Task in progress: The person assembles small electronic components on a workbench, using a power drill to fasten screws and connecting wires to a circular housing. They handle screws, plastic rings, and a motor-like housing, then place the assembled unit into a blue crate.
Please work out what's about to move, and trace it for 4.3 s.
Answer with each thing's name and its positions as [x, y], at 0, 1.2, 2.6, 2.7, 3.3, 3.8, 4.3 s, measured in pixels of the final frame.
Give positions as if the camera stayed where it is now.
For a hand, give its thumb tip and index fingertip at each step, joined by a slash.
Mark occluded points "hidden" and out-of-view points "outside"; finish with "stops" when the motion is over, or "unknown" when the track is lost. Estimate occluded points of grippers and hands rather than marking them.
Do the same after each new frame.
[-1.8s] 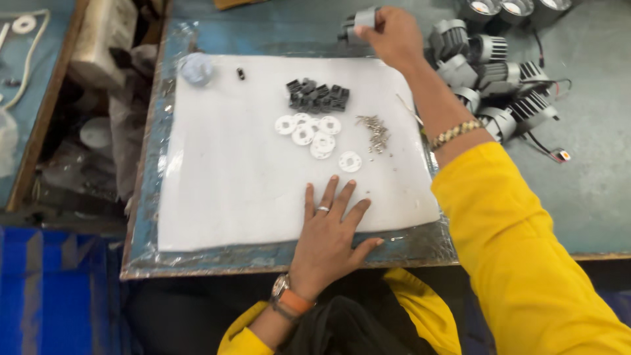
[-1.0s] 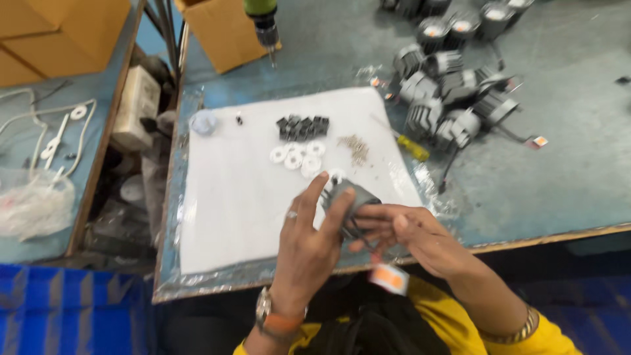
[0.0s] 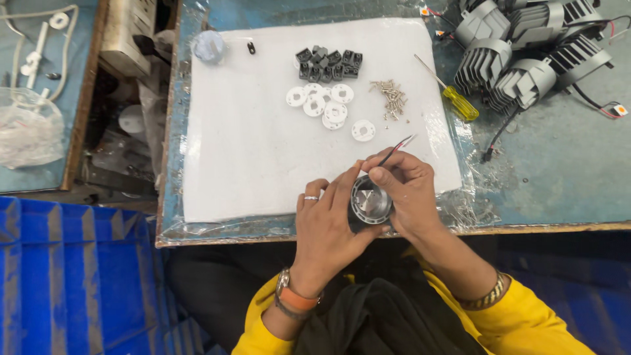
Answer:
gray finned lamp housing with wired LED: [371, 201] [363, 209] [340, 186] [336, 183] [323, 183] [321, 178] [321, 177]
left hand: [376, 225]/[355, 172] [367, 214]/[348, 178] [347, 194]/[326, 159] [344, 188]/[322, 155] [335, 193]/[313, 157] [335, 192]/[310, 154] [333, 198]/[312, 160]
right hand: [371, 174]/[373, 169] [376, 241]/[378, 213] [359, 204]/[358, 198] [354, 201]/[351, 193] [339, 193]/[332, 183] [334, 186]/[333, 182] [330, 160]/[326, 155]

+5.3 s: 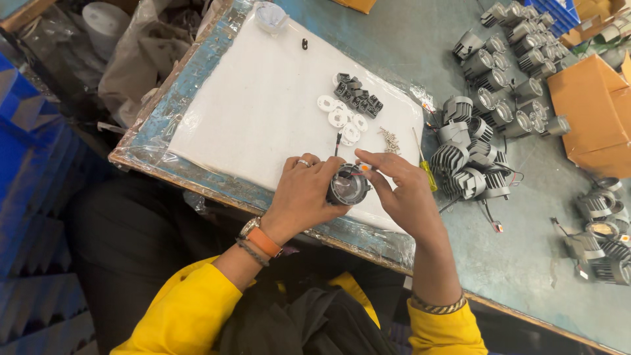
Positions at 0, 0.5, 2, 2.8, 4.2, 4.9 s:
gray finned lamp housing with wired LED: [348, 185] [340, 189] [365, 183] [397, 195] [391, 181] [402, 206]
left hand: [346, 207]/[339, 169] [342, 205]/[345, 162] [359, 201]/[349, 168] [354, 212]/[365, 165] [363, 212]/[375, 144] [367, 167]/[366, 163]
right hand: [366, 174]/[358, 152] [365, 180]/[357, 164] [361, 174]/[363, 143] [372, 181]/[381, 152] [377, 173]/[382, 164] [372, 171]/[369, 157]

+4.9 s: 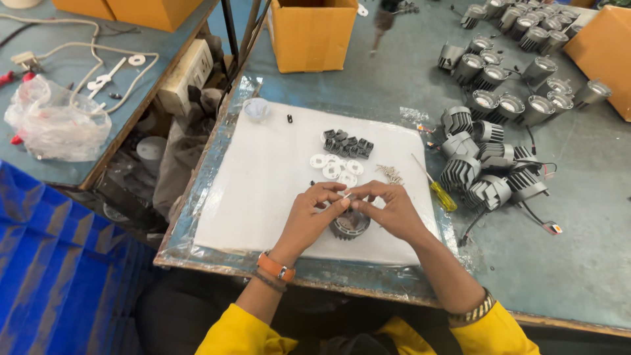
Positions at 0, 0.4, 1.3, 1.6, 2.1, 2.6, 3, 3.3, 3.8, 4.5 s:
left hand: [344, 204]/[346, 201] [333, 201]/[343, 206] [340, 210]/[345, 217] [346, 211]/[350, 215] [343, 213]/[345, 220] [341, 217]/[338, 217] [342, 223]/[341, 222] [344, 226]/[347, 223] [337, 221]/[333, 225] [338, 219]/[334, 220]
right hand: [353, 206]/[348, 195] [354, 214]/[350, 202] [360, 215]/[354, 201] [369, 208]/[361, 198] [363, 212]/[355, 200] [361, 218]/[350, 206] [361, 217]/[350, 204] [361, 217]/[353, 203] [369, 195]/[367, 182] [367, 167]/[366, 167]

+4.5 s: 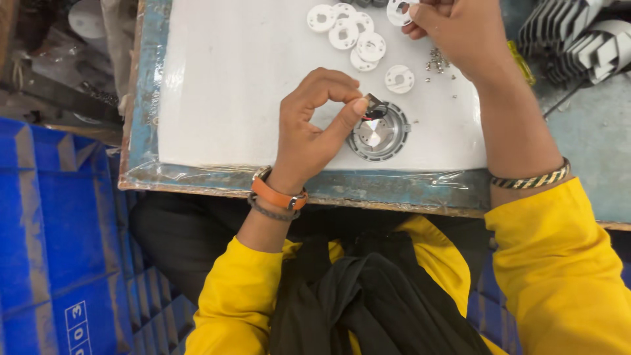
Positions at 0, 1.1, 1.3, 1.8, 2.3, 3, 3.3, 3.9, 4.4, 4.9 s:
white plastic ring: [401, 11] [389, 77] [385, 79] [389, 83] [390, 85] [390, 93] [401, 91] [410, 96] [413, 102] [412, 102]
left hand: [364, 106]/[357, 107] [373, 86]/[359, 94] [375, 86]/[360, 95] [376, 86]/[363, 98] [385, 96]/[368, 95] [383, 108]/[374, 107] [381, 108]/[381, 99] [382, 107]/[388, 94] [385, 108]/[391, 94] [386, 108]/[390, 89]
right hand: [414, 8]/[411, 9] [393, 68]/[387, 54] [389, 69]/[383, 55] [392, 76]/[382, 63] [396, 87]/[383, 66] [393, 100]/[378, 74] [401, 91]/[385, 73] [409, 98]/[391, 79] stops

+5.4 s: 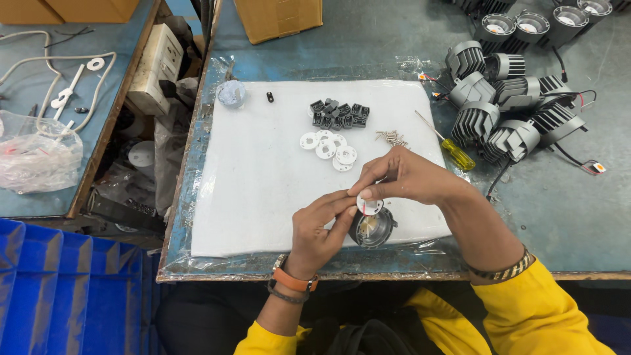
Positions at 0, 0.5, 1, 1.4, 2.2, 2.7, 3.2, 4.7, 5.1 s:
gray finned lamp housing with wired LED: [372, 226] [372, 226] [372, 226] [372, 226] [372, 226] [372, 226] [372, 226] [372, 226] [287, 241]
white plastic ring: [370, 202] [374, 200] [375, 202] [374, 202] [355, 196] [361, 195] [355, 189] [377, 203] [370, 201]
left hand: [353, 208]/[354, 195] [366, 215]/[359, 196] [361, 212]/[360, 198] [356, 210]/[356, 198] [354, 199]/[351, 207] [358, 195]/[355, 198] [358, 198]/[355, 196] [359, 207]/[363, 204] [351, 209]/[352, 203]
right hand: [365, 200]/[352, 192] [369, 195]/[362, 190] [368, 197]/[361, 194] [367, 198]/[359, 195] [361, 198]/[345, 187] [366, 201]/[354, 186] [356, 190]/[352, 185] [379, 208]/[374, 208] [378, 201]/[374, 200]

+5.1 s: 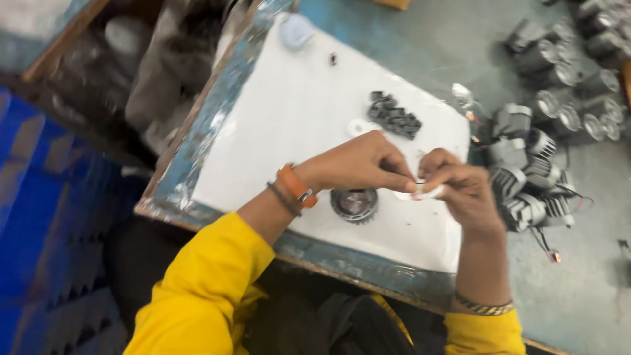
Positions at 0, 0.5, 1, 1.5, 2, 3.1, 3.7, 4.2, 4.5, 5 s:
gray finned lamp housing with wired LED: [354, 202] [291, 140] [279, 137] [283, 140] [279, 139] [279, 133] [239, 60] [246, 63] [248, 63] [254, 63]
white plastic ring: [424, 191] [383, 88] [377, 99] [376, 95] [374, 92] [374, 85] outside outside outside [271, 6]
small flat paste spatula: hidden [287, 32] [276, 38] [276, 36] [278, 39] [289, 30] outside outside outside outside
left hand: [407, 192]/[404, 186] [374, 95]/[375, 100] [369, 99]/[365, 112] [369, 97]/[361, 109] [368, 91]/[355, 106] [364, 88]/[353, 100] [265, 19]/[267, 25] [263, 18]/[265, 30] stops
right hand: [429, 194]/[425, 191] [398, 72]/[387, 72] [306, 37]/[303, 31] [306, 27]/[312, 31] [305, 30]/[308, 35] [309, 22]/[312, 29] outside [317, 7]/outside [312, 11]/outside [309, 13]/[307, 3]

